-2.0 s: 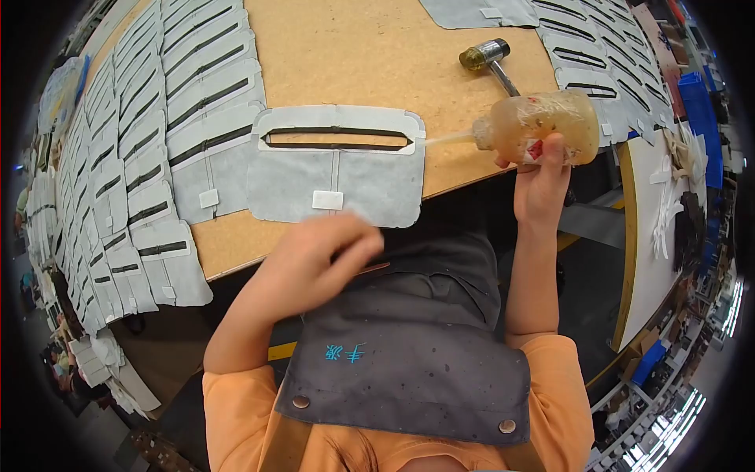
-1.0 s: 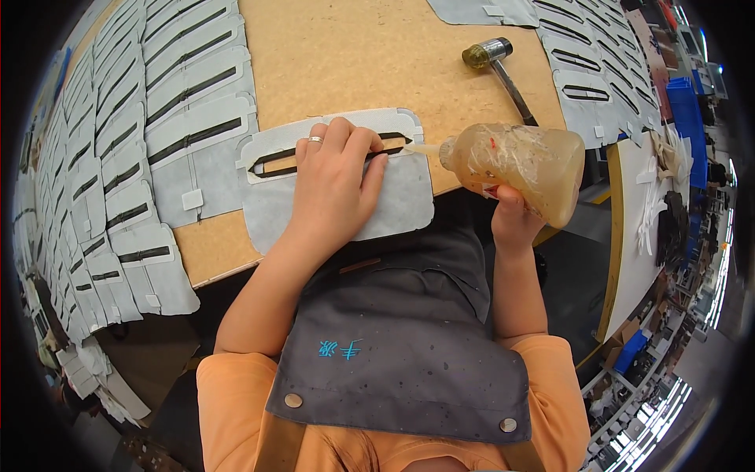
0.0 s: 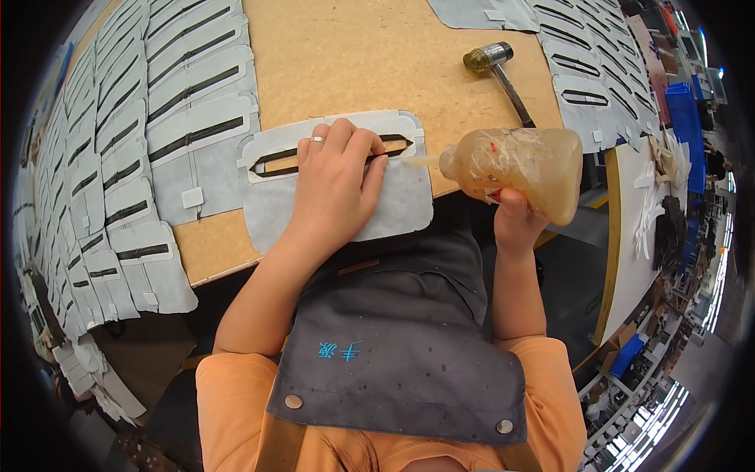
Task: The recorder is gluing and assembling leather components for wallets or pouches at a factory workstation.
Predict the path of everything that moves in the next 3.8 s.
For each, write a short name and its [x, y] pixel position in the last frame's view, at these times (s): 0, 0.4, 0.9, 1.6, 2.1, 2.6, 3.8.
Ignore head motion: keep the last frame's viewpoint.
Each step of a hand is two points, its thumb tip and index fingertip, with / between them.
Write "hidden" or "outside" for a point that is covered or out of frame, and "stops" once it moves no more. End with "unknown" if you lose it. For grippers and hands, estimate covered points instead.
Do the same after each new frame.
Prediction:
glue squeeze bottle: [513, 169] [521, 137] [514, 138] [607, 119] [580, 117] stops
mallet with black handle: [517, 101] [517, 101] [517, 101] [517, 101] [545, 107] [541, 165] [431, 105]
gray slotted leather panel: [337, 179] [336, 180] [337, 182] [339, 176] [440, 35] [482, 31] [484, 29]
left hand: [376, 161]/[373, 154] [378, 161]/[377, 152] [379, 162]/[377, 154] [371, 158]/[367, 152] [437, 15]/[432, 9] [506, 21]/[507, 18] unknown
right hand: [496, 191]/[531, 148] [511, 158]/[528, 119] [497, 161]/[517, 120] [612, 107]/[615, 99] [509, 142]/[527, 116] [516, 205]/[523, 178] [435, 153]/[427, 113]

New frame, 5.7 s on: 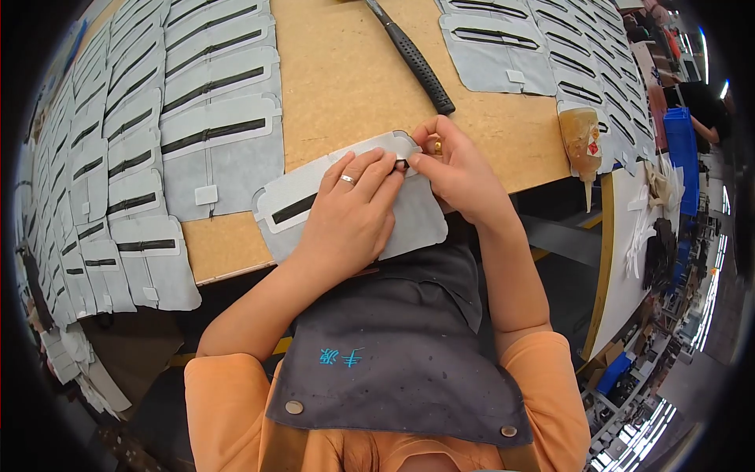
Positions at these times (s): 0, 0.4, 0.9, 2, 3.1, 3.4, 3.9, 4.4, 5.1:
left hand: [381, 202]/[398, 173] [378, 201]/[401, 167] [377, 201]/[405, 167] [278, 199]/[272, 178] [273, 191]/[274, 172] [273, 189]/[275, 171] [341, 210]/[345, 188] [363, 214]/[373, 180] [361, 161]/[381, 144]
right hand: [412, 155]/[411, 147] [429, 180]/[428, 166] [422, 190]/[419, 174] [324, 235]/[301, 212] [326, 238]/[292, 218] [328, 235]/[289, 216] [362, 151]/[348, 130] [358, 126]/[355, 113] [411, 153]/[402, 130]

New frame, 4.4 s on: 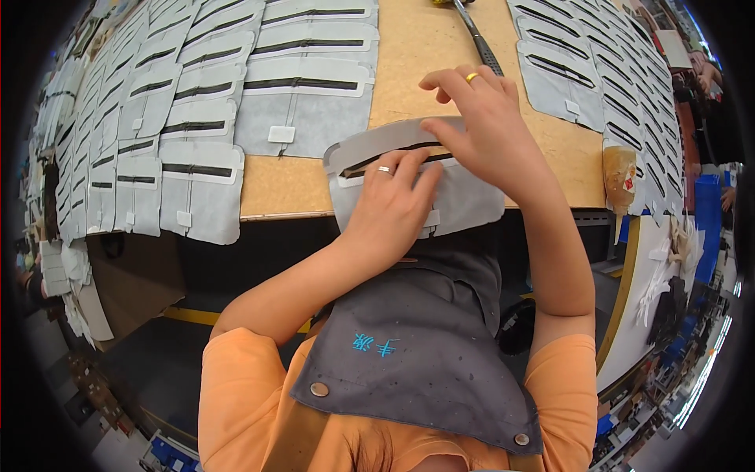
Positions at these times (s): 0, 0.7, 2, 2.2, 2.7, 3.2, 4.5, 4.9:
left hand: [419, 197]/[438, 166] [430, 148]/[450, 137] [394, 160]/[409, 144] [388, 164]/[404, 150] [377, 165]/[393, 150] [370, 176]/[399, 155] [322, 200]/[341, 176] [364, 195]/[384, 172]
right hand: [440, 112]/[441, 99] [474, 152]/[471, 130] [430, 166]/[428, 141] [428, 166]/[426, 146] [427, 164]/[414, 153] [432, 174]/[420, 152] [390, 188]/[370, 174] [477, 115]/[467, 91]

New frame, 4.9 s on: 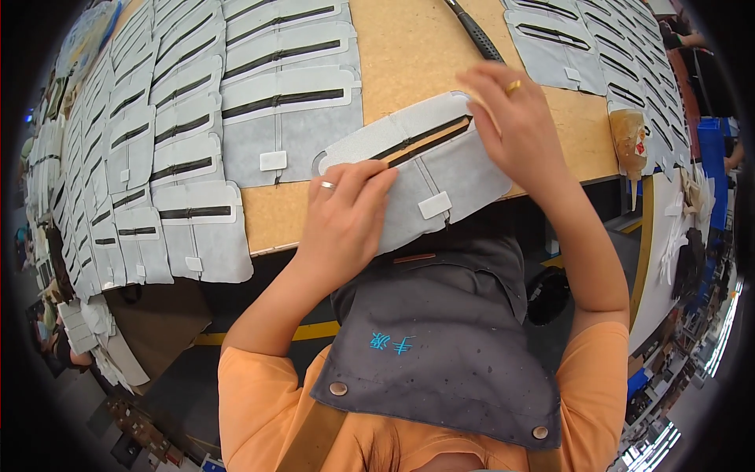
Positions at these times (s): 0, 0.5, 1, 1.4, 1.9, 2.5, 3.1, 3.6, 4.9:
mallet with black handle: [473, 29] [494, 39] [505, 184] [467, 26] [446, 12] stops
gray slotted leather panel: [415, 171] [432, 165] [436, 165] [436, 164] [443, 166] [401, 110] [417, 116] [420, 117] [419, 121]
left hand: [375, 203]/[392, 177] [409, 221]/[420, 194] [403, 191]/[410, 171] [383, 140]/[366, 131] [410, 151]/[393, 126] [401, 157]/[406, 161] [462, 138]/[464, 120] [449, 146]/[474, 129] [403, 169]/[418, 151]
right hand: [479, 100]/[465, 76] [508, 91]/[494, 36] [510, 202]/[497, 158] [491, 24]/outside [458, 133]/[448, 117] [548, 102]/[544, 92] [501, 130]/[498, 115] [495, 144]/[494, 125] [447, 163]/[439, 153]

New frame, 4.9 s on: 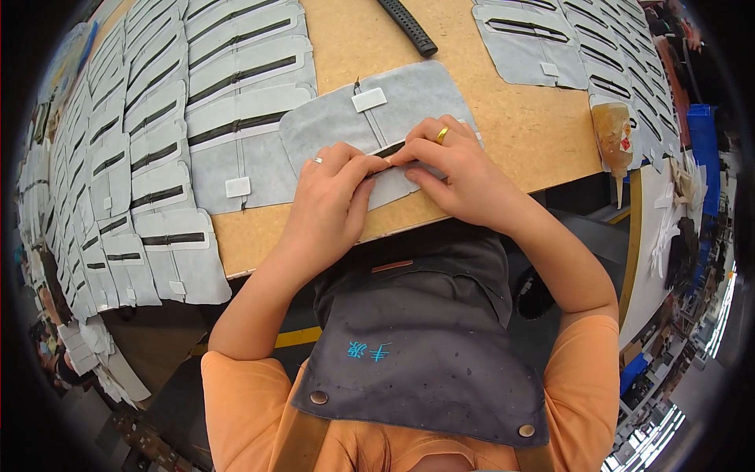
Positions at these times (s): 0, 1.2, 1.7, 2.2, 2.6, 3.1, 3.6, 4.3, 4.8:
mallet with black handle: [400, 18] [400, 18] [400, 18] [400, 18] outside [495, 190] [469, 186] [470, 178] [457, 207]
gray slotted leather panel: [380, 133] [377, 135] [382, 139] [369, 144] [382, 141] [376, 135] [378, 134] [378, 139] [382, 134]
left hand: [366, 183]/[380, 164] [361, 188]/[386, 165] [329, 213]/[336, 193] [322, 223]/[330, 205] [331, 221]/[345, 204] [389, 202]/[401, 177] [382, 208]/[395, 184] [365, 206]/[365, 198] [357, 200]/[358, 195]
right hand: [411, 175]/[401, 165] [450, 172]/[438, 149] [406, 193]/[389, 176] [406, 73]/[391, 60] [402, 1]/outside [500, 213]/[493, 169] [498, 213]/[455, 168] [494, 207]/[464, 155] [469, 232]/[439, 183]

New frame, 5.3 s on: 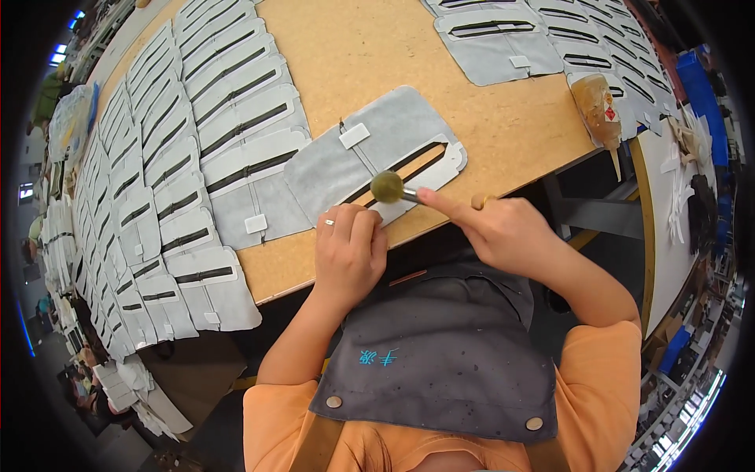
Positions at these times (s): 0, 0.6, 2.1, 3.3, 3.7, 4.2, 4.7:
glue squeeze bottle: [597, 111] [597, 111] [621, 121] [563, 149] [563, 155] [560, 163] [554, 175]
mallet with black handle: [444, 205] [417, 73] [419, 62] stops
gray slotted leather panel: [374, 159] [370, 158] [375, 179] [379, 184] stops
left hand: [371, 226]/[374, 222] [368, 222]/[382, 211] [417, 187]/[410, 169] [418, 205]/[414, 191] [426, 206]/[417, 195] [426, 204]/[418, 196] [423, 200]/[418, 197]
right hand: [472, 208]/[432, 176] [421, 103]/[402, 61] [628, 112]/[603, 107] [581, 162]/[543, 129] [574, 172]/[553, 130] [570, 195]/[568, 133] [556, 216]/[581, 126]

